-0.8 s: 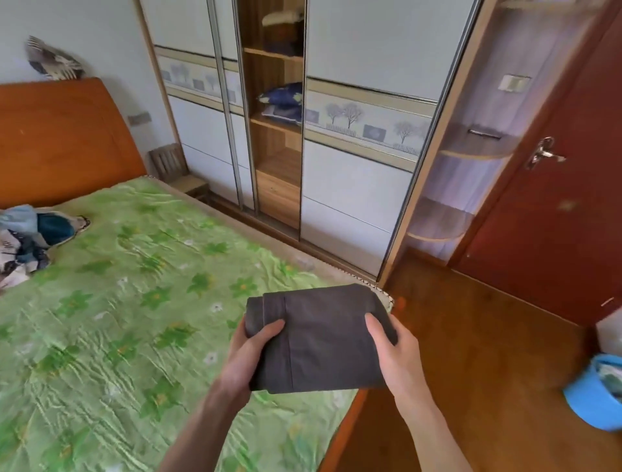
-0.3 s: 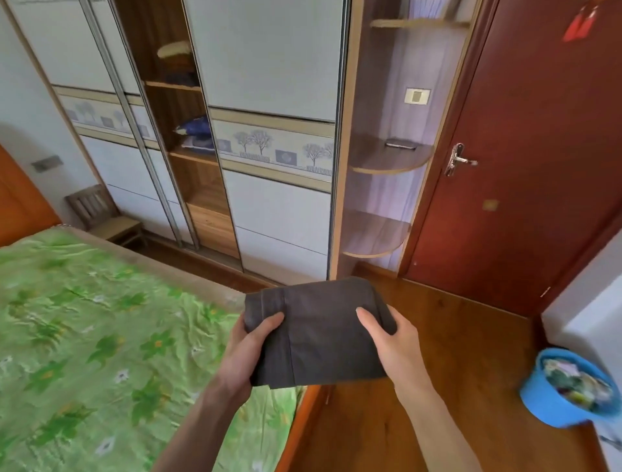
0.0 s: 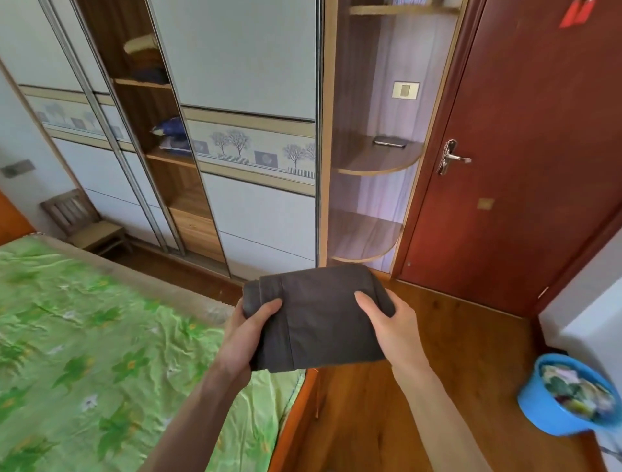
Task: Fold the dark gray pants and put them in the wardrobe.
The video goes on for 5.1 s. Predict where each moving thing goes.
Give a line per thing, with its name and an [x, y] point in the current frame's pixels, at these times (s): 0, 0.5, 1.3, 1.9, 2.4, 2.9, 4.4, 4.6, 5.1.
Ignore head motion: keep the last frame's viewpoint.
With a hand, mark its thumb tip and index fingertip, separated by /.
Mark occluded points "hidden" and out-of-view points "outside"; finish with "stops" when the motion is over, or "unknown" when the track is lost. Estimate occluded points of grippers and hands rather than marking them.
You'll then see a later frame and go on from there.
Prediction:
dark gray folded pants: [315, 319] [324, 221] [274, 177] [240, 173] [183, 156] [145, 142] [109, 100] [109, 95] [105, 66]
left hand: [282, 300]/[275, 292] [301, 204]/[292, 203] [254, 171]/[245, 173] [221, 169]/[212, 173] [161, 150]/[147, 158] [122, 135]/[108, 141] [90, 90]/[88, 94] [92, 84]/[90, 88] [87, 57]/[90, 60]
right hand: [360, 289]/[369, 286] [355, 200]/[362, 200] [290, 158]/[288, 158] [246, 151]/[243, 153] [190, 137]/[190, 138] [154, 125]/[156, 128] [119, 88]/[125, 86] [119, 81]/[125, 82] [111, 49]/[118, 48]

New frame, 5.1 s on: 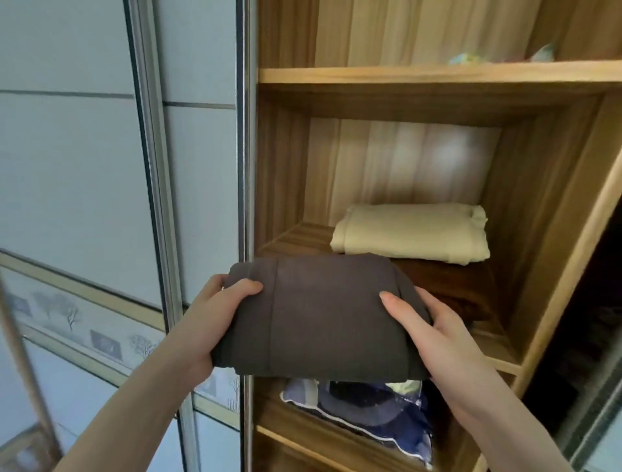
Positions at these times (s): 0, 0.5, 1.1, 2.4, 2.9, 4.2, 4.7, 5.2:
dark gray folded pants: [321, 316] [385, 200] [408, 202] [381, 201] [381, 201] [381, 201] [381, 201] hidden
white sliding wardrobe door: [203, 200] [203, 200] [203, 200] [203, 200] [193, 145] [237, 173] [271, 191] [320, 199]
left hand: [262, 285]/[256, 282] [332, 178]/[320, 176] [368, 184]/[353, 186] [315, 199]/[317, 185] [217, 204]/[208, 169] [269, 231]/[263, 195] [327, 248]/[325, 208] [323, 255]/[311, 216]
right hand: [386, 288]/[388, 273] [448, 175]/[446, 177] [461, 179]/[465, 191] [381, 205]/[396, 179] [232, 218]/[237, 176] [351, 239]/[357, 199] [354, 250]/[370, 212] [421, 265]/[444, 227]

